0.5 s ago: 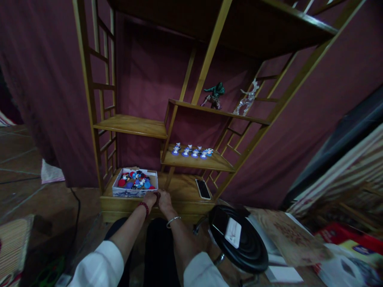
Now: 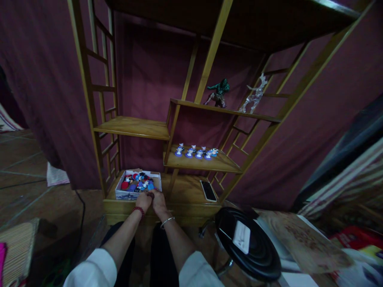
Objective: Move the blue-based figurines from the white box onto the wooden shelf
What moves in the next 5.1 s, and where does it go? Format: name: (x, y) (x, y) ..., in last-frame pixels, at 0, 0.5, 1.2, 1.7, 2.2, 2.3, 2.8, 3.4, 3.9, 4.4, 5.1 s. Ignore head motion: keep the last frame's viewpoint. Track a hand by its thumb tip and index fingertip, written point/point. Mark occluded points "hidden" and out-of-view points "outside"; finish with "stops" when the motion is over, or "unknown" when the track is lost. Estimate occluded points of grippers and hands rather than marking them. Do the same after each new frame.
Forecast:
left hand: (148, 197)/(153, 196) (146, 195)/(150, 194) (143, 193)/(146, 194) (143, 191)/(144, 193) (140, 187)/(142, 189) (139, 187)/(141, 188) (136, 187)/(138, 185) (136, 183)/(136, 182) (137, 181)/(138, 180) (139, 180)/(139, 178) (134, 186)/(132, 187)

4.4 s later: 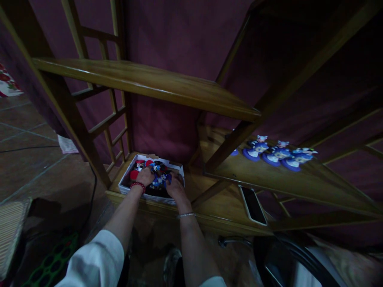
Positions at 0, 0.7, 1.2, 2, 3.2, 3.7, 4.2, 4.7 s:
left hand: (152, 173)/(153, 169) (144, 182)/(143, 181) (155, 182)/(156, 178) (157, 176)/(162, 171) (154, 176)/(159, 176) (153, 181)/(154, 184) unknown
right hand: (169, 181)/(171, 173) (165, 185)/(167, 176) (162, 183)/(165, 173) (171, 174)/(170, 169) (171, 177)/(166, 174) (171, 178)/(166, 174) (168, 177)/(162, 173) (166, 177)/(160, 173)

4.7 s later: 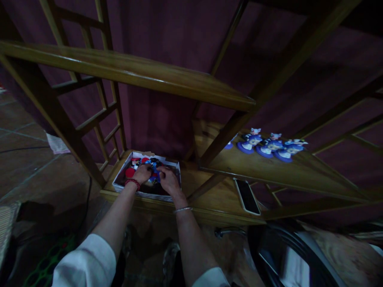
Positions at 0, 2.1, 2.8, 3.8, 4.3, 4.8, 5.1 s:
left hand: (150, 171)/(154, 170) (148, 171)/(153, 171) (149, 170)/(153, 168) (153, 170)/(157, 160) (154, 169)/(157, 161) (155, 169)/(155, 167) (154, 169)/(154, 168)

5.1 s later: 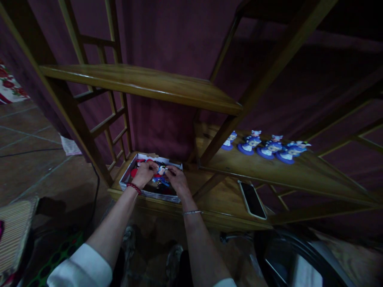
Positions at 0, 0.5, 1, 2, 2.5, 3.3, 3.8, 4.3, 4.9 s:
left hand: (158, 170)/(158, 168) (161, 172)/(161, 169) (163, 175)/(163, 169) (165, 173)/(166, 168) (165, 173)/(165, 168) (166, 173)/(165, 168) (163, 176)/(165, 165) (165, 175)/(166, 167) (166, 172)/(166, 170)

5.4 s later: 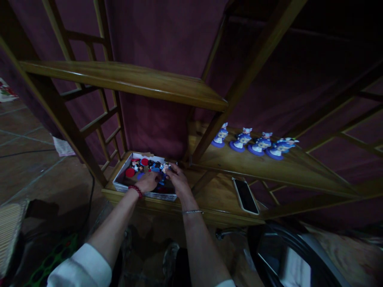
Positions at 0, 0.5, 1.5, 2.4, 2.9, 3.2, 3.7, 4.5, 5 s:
blue-based cartoon figurine: (165, 169) (165, 169) (165, 170) (164, 171) (165, 170) (164, 171) (162, 174) (163, 178) (163, 185)
right hand: (166, 169)/(166, 163) (166, 168)/(167, 164) (166, 169)/(166, 164) (165, 169)/(166, 164) (165, 168)/(165, 164) (164, 169)/(164, 164) (163, 173)/(164, 167) (166, 176)/(167, 170) (168, 184)/(169, 177)

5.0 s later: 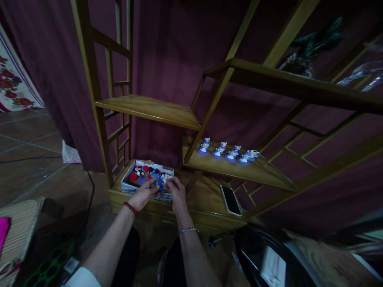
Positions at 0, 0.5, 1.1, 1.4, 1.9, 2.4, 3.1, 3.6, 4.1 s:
blue-based cartoon figurine: (164, 181) (162, 188) (162, 199) (163, 201) (167, 204) (170, 208) (173, 212) (172, 213) (175, 216)
left hand: (162, 186)/(163, 179) (160, 198)/(161, 185) (158, 211)/(159, 196) (159, 215)/(160, 199) (162, 218)/(163, 200) (165, 220)/(166, 202) (166, 224)/(167, 204) (168, 226)/(167, 205) (168, 228)/(169, 207)
right hand: (168, 180)/(168, 176) (166, 188)/(167, 179) (165, 199)/(168, 189) (167, 203)/(170, 188) (170, 206)/(172, 194) (174, 211)/(176, 196) (175, 217)/(177, 202) (177, 220)/(179, 205) (179, 222)/(181, 208)

